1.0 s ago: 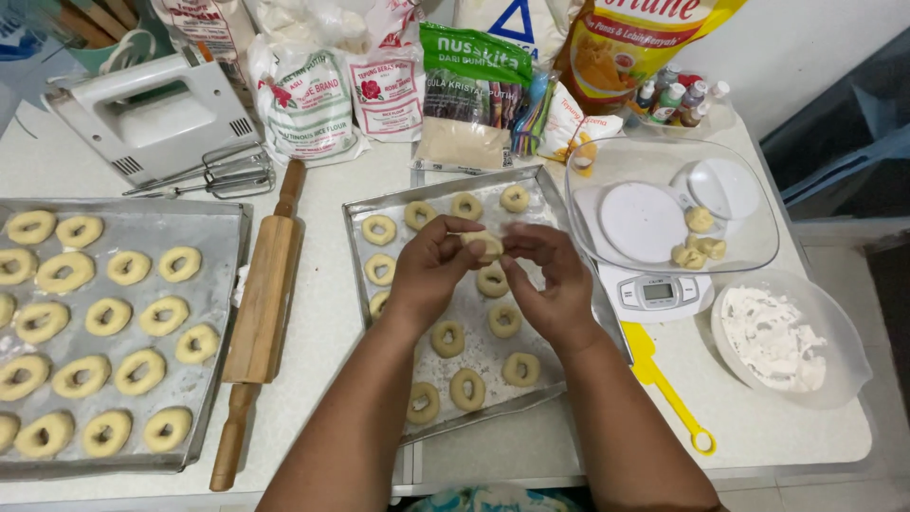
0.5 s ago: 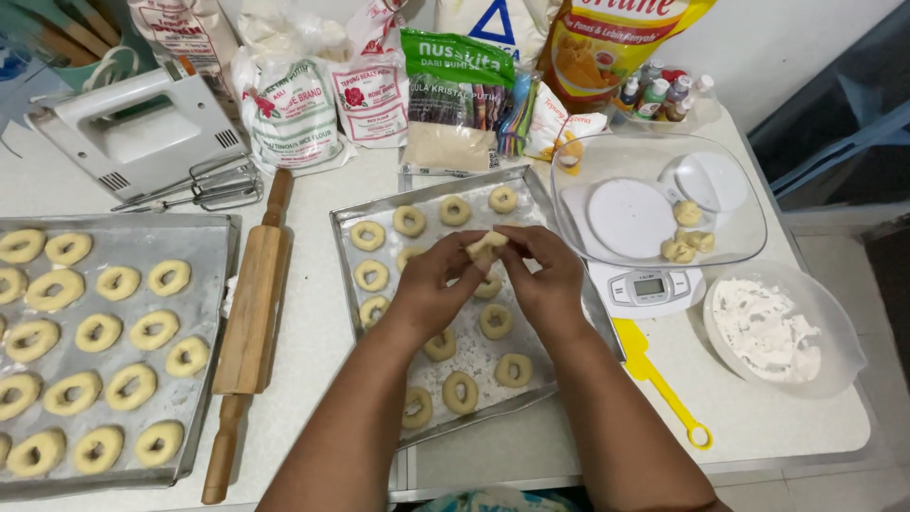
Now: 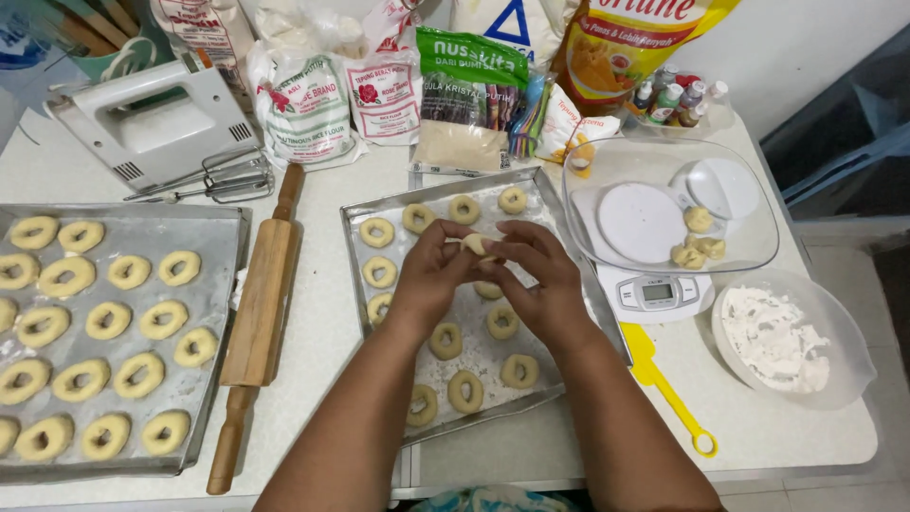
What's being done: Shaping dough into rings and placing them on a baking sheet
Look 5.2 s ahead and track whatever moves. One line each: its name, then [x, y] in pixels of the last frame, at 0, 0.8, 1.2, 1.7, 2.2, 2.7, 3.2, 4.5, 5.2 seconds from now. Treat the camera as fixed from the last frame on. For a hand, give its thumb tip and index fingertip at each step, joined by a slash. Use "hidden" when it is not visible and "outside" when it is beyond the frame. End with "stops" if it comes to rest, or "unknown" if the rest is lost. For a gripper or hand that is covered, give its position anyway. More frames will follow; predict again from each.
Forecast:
pale yellow dough piece: [476, 246] [480, 248] [483, 258] [483, 248] [489, 243] [492, 258] [495, 262] [494, 262] [485, 249]
left hand: [480, 243]/[478, 236] [474, 259]/[474, 246] [493, 268]/[481, 255] [484, 249]/[476, 237] [477, 239]/[476, 229] [490, 252]/[495, 238] [484, 248]/[498, 245] [493, 254]/[500, 246] [480, 242]/[484, 226]
right hand: [489, 258]/[488, 243] [500, 253]/[491, 253] [501, 256]/[495, 251] [484, 267]/[490, 238] [498, 256]/[499, 231] [510, 248]/[505, 245] [505, 251]/[506, 249] [506, 250]/[503, 244] [524, 238]/[515, 211]

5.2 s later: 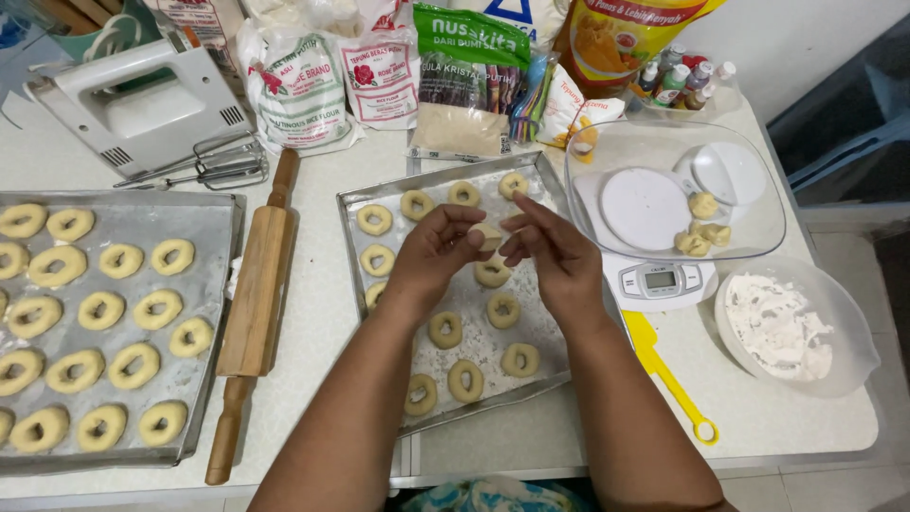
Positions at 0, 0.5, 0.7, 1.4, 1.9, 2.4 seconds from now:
left hand: [479, 231]/[483, 214] [489, 246]/[491, 221] [487, 238]/[486, 225] [490, 243]/[486, 247] stops
right hand: [525, 227]/[516, 199] [487, 249]/[493, 240] [498, 239]/[495, 235] [519, 224]/[497, 237] [500, 240]/[498, 232] [489, 245]/[502, 206]

